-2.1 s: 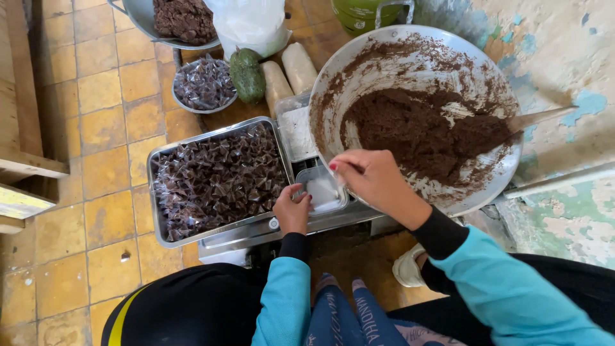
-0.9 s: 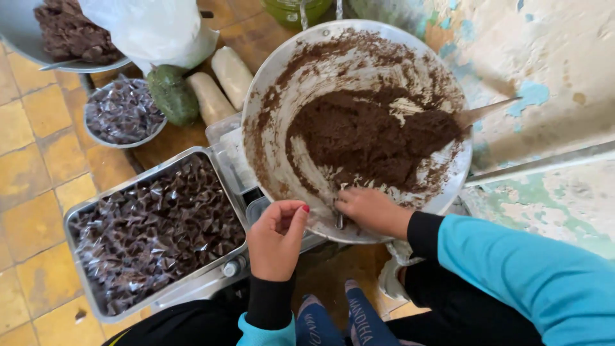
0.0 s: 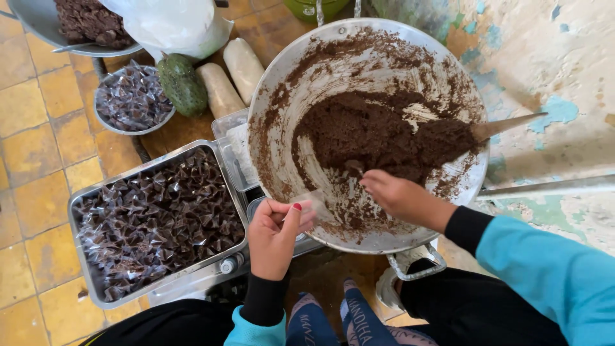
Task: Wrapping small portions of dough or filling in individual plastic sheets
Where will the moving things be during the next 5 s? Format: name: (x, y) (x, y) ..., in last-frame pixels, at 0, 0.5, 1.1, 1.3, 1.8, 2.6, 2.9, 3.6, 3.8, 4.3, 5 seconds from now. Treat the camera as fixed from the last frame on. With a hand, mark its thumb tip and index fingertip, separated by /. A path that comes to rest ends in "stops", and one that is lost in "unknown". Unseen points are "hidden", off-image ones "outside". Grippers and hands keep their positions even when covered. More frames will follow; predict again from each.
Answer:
small metal spoon: (360, 173) (358, 175) (373, 174) (364, 194) (362, 190) (365, 179) (366, 174) (328, 222) (329, 213) (328, 221) (342, 190)
small portion of brown dough: hidden hidden (334, 190) (321, 209) (326, 206) (331, 204) (322, 199) (303, 200) stops
left hand: (298, 206)/(295, 211) (287, 207)/(283, 209) (283, 201)/(288, 190) (292, 204)/(299, 197) (302, 201)/(311, 198) (304, 208)/(314, 204) (292, 202)/(302, 200) (285, 203)/(295, 194) stops
right hand: (371, 194)/(364, 190) (362, 176)/(359, 180) (395, 155)/(378, 170) (384, 171)/(371, 198) (380, 168)/(370, 187) (381, 156)/(373, 173) (385, 150)/(378, 166) (352, 243)/(343, 236) (359, 233)/(344, 229) (360, 249)/(344, 237) (361, 203)/(352, 204)

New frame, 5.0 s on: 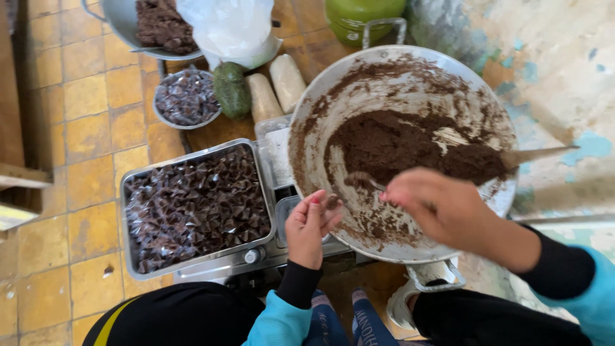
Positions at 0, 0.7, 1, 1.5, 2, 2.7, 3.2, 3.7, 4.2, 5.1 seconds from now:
small metal spoon: (379, 186) (404, 194) (413, 173) (383, 203) (368, 209) (392, 181) (364, 204) (367, 196) (371, 221) (360, 256)
left hand: (313, 202)/(323, 193) (325, 208)/(326, 189) (326, 209)/(324, 188) (334, 216)/(331, 188) (338, 214)/(333, 190) (335, 212)/(331, 191) (334, 214)/(331, 194) (331, 215)/(329, 192) (309, 203)/(316, 189) (317, 204)/(326, 189)
right hand: (395, 199)/(386, 200) (401, 187)/(396, 192) (427, 160)/(415, 169) (388, 199)/(383, 213) (373, 220)/(369, 217) (425, 161)/(409, 182) (388, 212)/(374, 214) (395, 205)/(385, 210) (373, 237)/(371, 234) (338, 228)/(333, 222)

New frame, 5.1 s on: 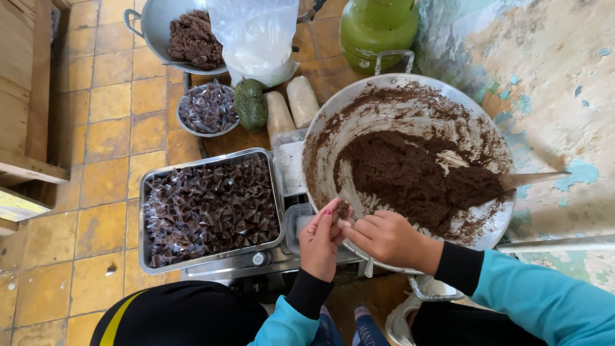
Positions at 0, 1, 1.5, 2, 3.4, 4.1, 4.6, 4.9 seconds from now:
small portion of brown dough: (343, 210) (342, 211) (340, 216) (344, 215) (350, 215) (342, 214) (350, 219) (352, 219)
left hand: (329, 213)/(337, 200) (327, 212)/(333, 199) (327, 214)/(334, 200) (357, 225)/(343, 200) (342, 216)/(345, 204) (333, 212)/(339, 200) (342, 220)/(348, 218) (346, 220)/(353, 225)
right hand: (349, 234)/(344, 228) (342, 232)/(343, 222) (346, 224)/(346, 219) (351, 209)/(354, 208) (355, 226)/(359, 215) (355, 238)/(349, 217) (364, 225)/(357, 218) (362, 229)/(361, 225)

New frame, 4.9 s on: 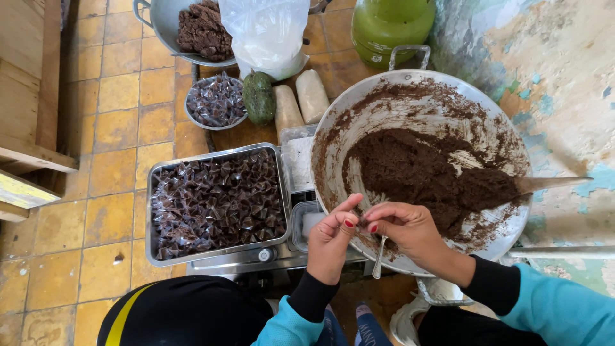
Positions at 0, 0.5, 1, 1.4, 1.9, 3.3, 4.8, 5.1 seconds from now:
clear plastic wrapper sheet: (360, 217) (361, 220) (356, 215) (357, 217) (356, 224) (331, 237) (340, 230) (348, 230)
small portion of brown dough: (359, 217) (360, 219) (356, 212) (356, 214) (356, 222) (332, 234) (340, 229) (348, 230)
left hand: (353, 219)/(360, 224) (359, 220)/(364, 228) (353, 218)/(361, 224) (355, 219)/(361, 227) (357, 221)/(362, 229) (325, 226)/(336, 232) (333, 227)/(339, 205) (344, 228)/(347, 215)
right hand: (369, 228)/(368, 224) (368, 227)/(365, 216) (365, 226)/(359, 217) (364, 230)/(355, 218) (360, 234)/(358, 223) (339, 243)/(337, 225) (349, 234)/(340, 220) (353, 224)/(352, 222)

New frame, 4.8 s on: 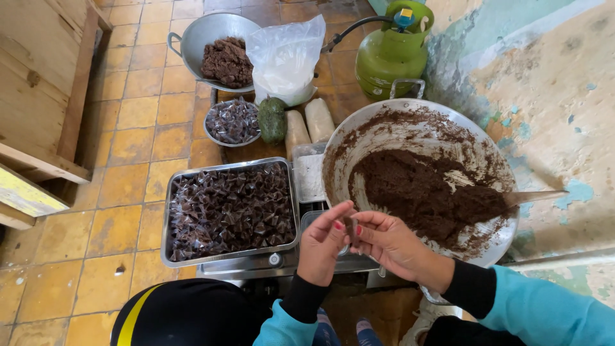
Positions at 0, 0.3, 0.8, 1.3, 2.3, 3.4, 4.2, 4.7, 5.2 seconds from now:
clear plastic wrapper sheet: (349, 228) (356, 229) (347, 223) (354, 226) (355, 224) (359, 234) (364, 236) (365, 241) (366, 243)
small portion of brown dough: (349, 227) (356, 229) (346, 222) (354, 224) (355, 224) (358, 231) (364, 237) (365, 240) (365, 242)
left hand: (344, 223)/(348, 205) (352, 226)/(354, 216) (338, 218)/(352, 217) (347, 222)/(355, 218) (352, 230)/(347, 212) (359, 240)/(358, 224) (359, 241)/(356, 217) (359, 245)/(357, 216) (359, 242)/(353, 212)
right hand: (357, 232)/(348, 220) (360, 225)/(359, 223) (362, 247)/(357, 235) (372, 242)/(364, 236) (369, 236)/(356, 223) (369, 251)/(360, 234) (368, 247)/(368, 235) (367, 249)/(367, 231) (373, 256)/(370, 237)

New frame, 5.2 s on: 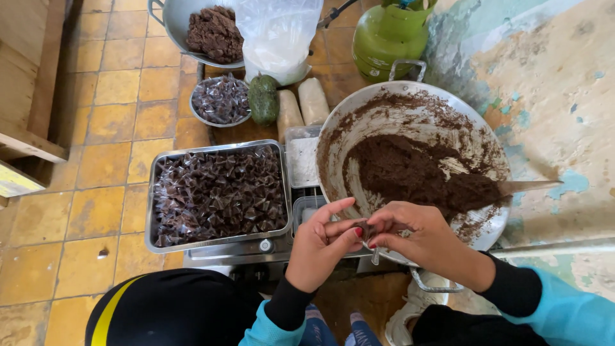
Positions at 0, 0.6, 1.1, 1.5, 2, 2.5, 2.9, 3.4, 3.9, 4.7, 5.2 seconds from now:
clear plastic wrapper sheet: (364, 232) (368, 232) (370, 221) (361, 219) (351, 217) (353, 213) (355, 214) (350, 212) (338, 208) (353, 200) (367, 204)
small metal spoon: (376, 255) (376, 255) (376, 255) (376, 255) (376, 255) (376, 255) (376, 255) (376, 255) (380, 236) (434, 213) (476, 229)
small portion of brown dough: (363, 231) (368, 232) (369, 221) (360, 219) (350, 217) (353, 212) (355, 213) (349, 211) (338, 208) (353, 200) (367, 205)
left hand: (357, 231)/(352, 199) (361, 233)/(354, 200) (370, 241)/(361, 201) (357, 227)/(350, 214) (342, 220)/(343, 212) (349, 222)/(348, 216) (352, 225)/(349, 218) (343, 221)/(342, 215) (328, 214)/(333, 209) (343, 211)/(346, 202) (360, 211)/(361, 203)
right hand: (371, 245)/(369, 225) (367, 244)/(374, 235) (371, 234)/(380, 228) (367, 242)/(366, 225) (364, 241)/(362, 221) (355, 233)/(358, 224) (359, 226)/(365, 228) (356, 237)/(355, 227) (376, 261)/(373, 252) (455, 206)/(441, 208) (492, 263)/(477, 244)

